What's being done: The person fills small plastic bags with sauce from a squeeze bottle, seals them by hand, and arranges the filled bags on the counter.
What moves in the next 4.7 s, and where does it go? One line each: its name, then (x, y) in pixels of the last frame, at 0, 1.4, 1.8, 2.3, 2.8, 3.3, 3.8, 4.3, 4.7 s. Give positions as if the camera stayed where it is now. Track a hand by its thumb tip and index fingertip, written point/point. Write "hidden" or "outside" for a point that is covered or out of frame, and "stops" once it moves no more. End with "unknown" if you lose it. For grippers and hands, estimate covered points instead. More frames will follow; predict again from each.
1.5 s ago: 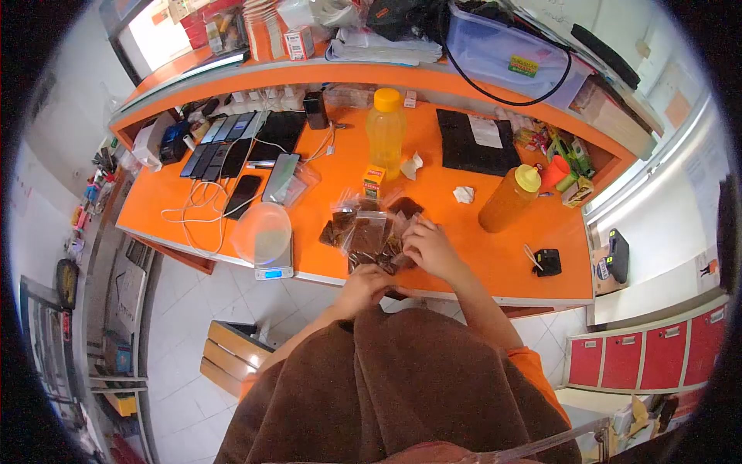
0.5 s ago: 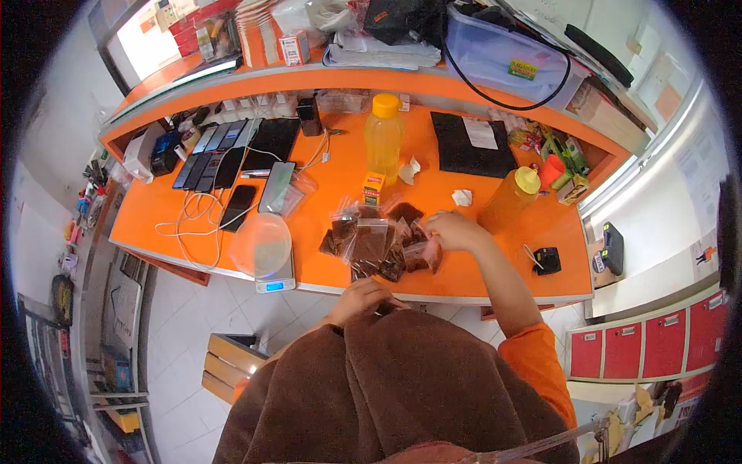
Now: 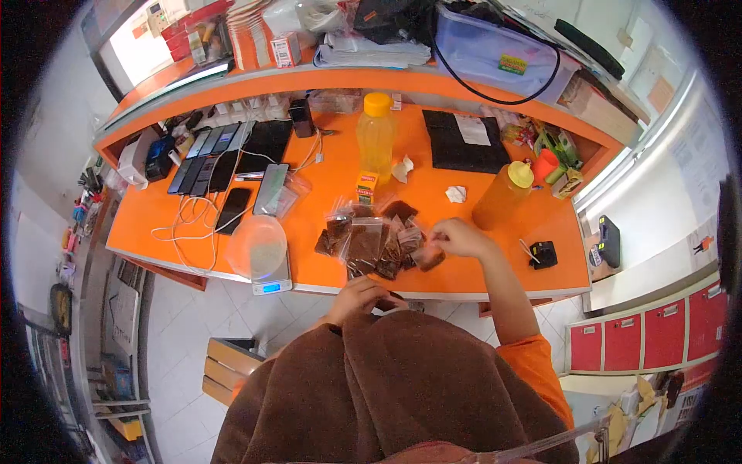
bunch of small filled plastic bags: (388, 305) (395, 303) (395, 297) (421, 290) (419, 289) (417, 286) (391, 290) (327, 285) (327, 282)
small bag with brown filling: (427, 254) (413, 261) (399, 248) (426, 253) (424, 271) hidden hidden hidden hidden
left hand: (376, 299)/(383, 293) (386, 295)/(393, 290) (381, 295)/(389, 288) (413, 284)/(415, 279) (412, 276)/(412, 266) (411, 276)/(410, 262) (380, 282)/(386, 269) (312, 284)/(318, 279) (313, 283)/(320, 277)
right hand: (434, 247)/(432, 242) (423, 248)/(423, 246) (407, 236)/(408, 233) (434, 250)/(436, 245) (432, 282)/(428, 270) (429, 282)/(428, 276) (398, 280)/(396, 269) (372, 228)/(378, 224) (382, 227)/(388, 224)

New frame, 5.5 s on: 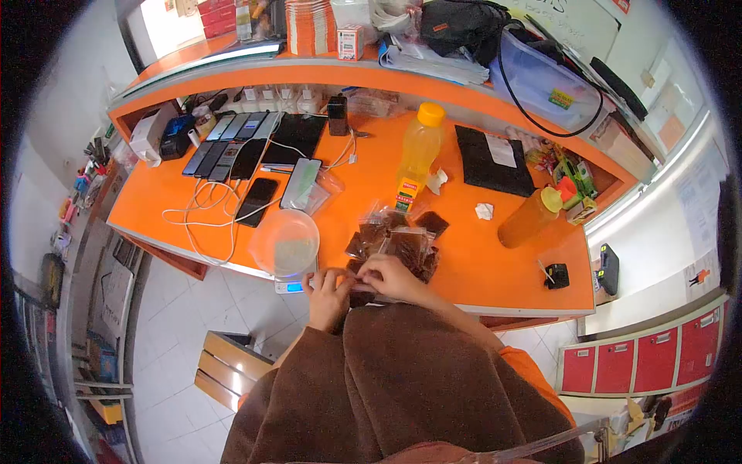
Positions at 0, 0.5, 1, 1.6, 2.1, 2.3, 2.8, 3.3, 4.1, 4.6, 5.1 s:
small bag with brown filling: (405, 246) (401, 249) (397, 255) (395, 254) (396, 254) (398, 256) (362, 279) hidden hidden hidden hidden
small bag with brown filling: hidden hidden hidden hidden hidden hidden (407, 250) (403, 249) (387, 223) (361, 258) hidden
right hand: (366, 277)/(362, 275) (409, 237)/(414, 231) (412, 243)/(416, 239) (411, 241)/(414, 241) (406, 242)/(407, 236) (410, 244)/(411, 237) (363, 281)/(359, 277) (414, 233)/(417, 231) (394, 212)/(396, 208) (366, 272)/(364, 268) (407, 250)/(414, 240)

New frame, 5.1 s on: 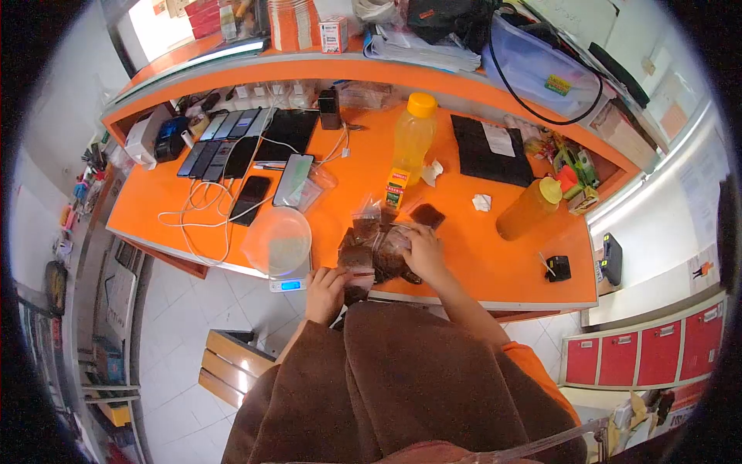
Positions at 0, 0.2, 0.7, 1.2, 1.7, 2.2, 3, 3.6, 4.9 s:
small bag with brown filling: (365, 226) (365, 226) (363, 228) (348, 238) (350, 247) hidden hidden hidden hidden
small bag with brown filling: (387, 215) (387, 215) (387, 215) (387, 215) (387, 215) (377, 213) (356, 249) hidden hidden
small bag with brown filling: hidden hidden hidden hidden hidden hidden (400, 236) (385, 233) (381, 231)
left hand: (340, 286)/(349, 276) (340, 286)/(348, 279) (343, 292)/(349, 281) (344, 282)/(350, 274) (344, 277)/(347, 261) (344, 291)/(348, 281) (344, 281)/(345, 267) stops
right hand: (401, 245)/(408, 234) (398, 250)/(402, 242) (366, 214)/(364, 210) (352, 229)/(362, 226) (360, 271)/(359, 265) (366, 210)/(367, 204) (367, 272)/(363, 269) (378, 213)/(379, 212) (380, 227)/(380, 211)

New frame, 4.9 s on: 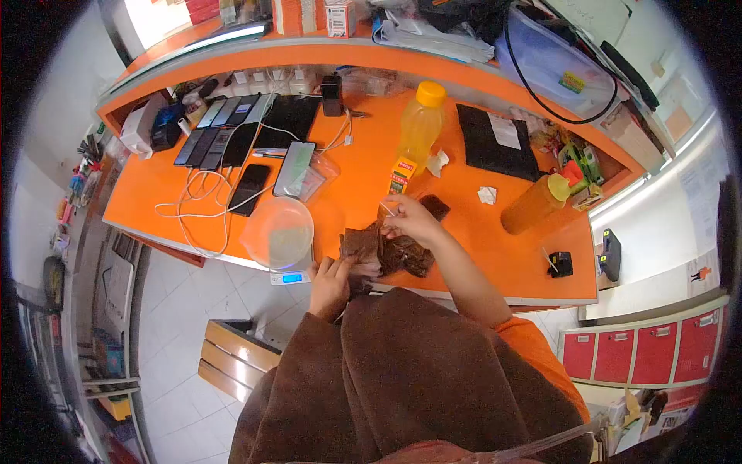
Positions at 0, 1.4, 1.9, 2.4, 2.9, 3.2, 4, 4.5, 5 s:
small bag with brown filling: (386, 224) (360, 233) hidden hidden hidden hidden hidden hidden hidden
small bag with brown filling: hidden (413, 231) (411, 233) (401, 239) (403, 236) (402, 238) (358, 227) (361, 228) hidden
right hand: (386, 219)/(385, 202) (367, 258)/(369, 253) (415, 214)/(419, 210) (409, 228)/(411, 227) (421, 232)/(425, 229) (419, 235)/(426, 233) (367, 233)/(366, 226) (365, 253)/(361, 249) (416, 220)/(428, 217)

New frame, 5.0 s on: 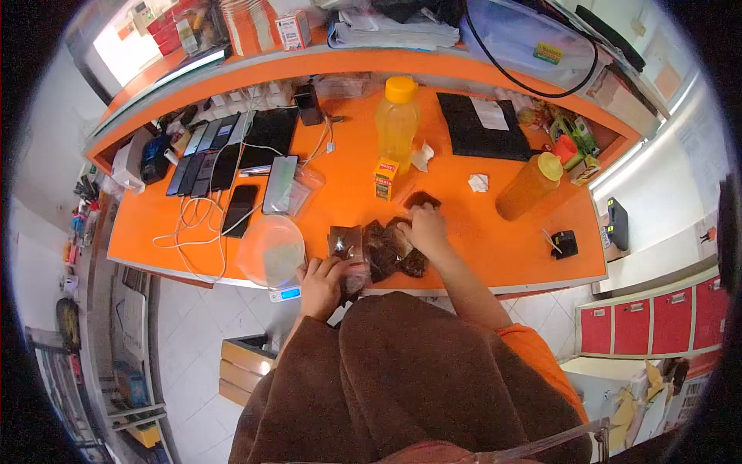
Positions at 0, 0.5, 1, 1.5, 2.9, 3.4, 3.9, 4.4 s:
bunch of small filled plastic bags: (350, 258) (338, 261) (333, 264) (338, 259) (344, 269) (343, 260) (342, 252) (338, 260)
small bag with brown filling: (397, 238) (390, 237) (392, 239) (380, 240) (332, 240) (339, 237) hidden hidden
left hand: (335, 275)/(344, 265) (320, 279)/(326, 265) (318, 284)/(324, 269) (324, 278)/(332, 264) (334, 277)/(340, 265) (331, 275)/(334, 265) (334, 272)/(333, 261) (334, 330)/(319, 315)
right hand: (405, 219)/(418, 215) (394, 217)/(400, 214) (404, 245)/(407, 243) (391, 226)/(393, 223) (344, 255)/(343, 255) (350, 268)/(350, 260) (347, 260)/(346, 256) (347, 256)/(341, 248)

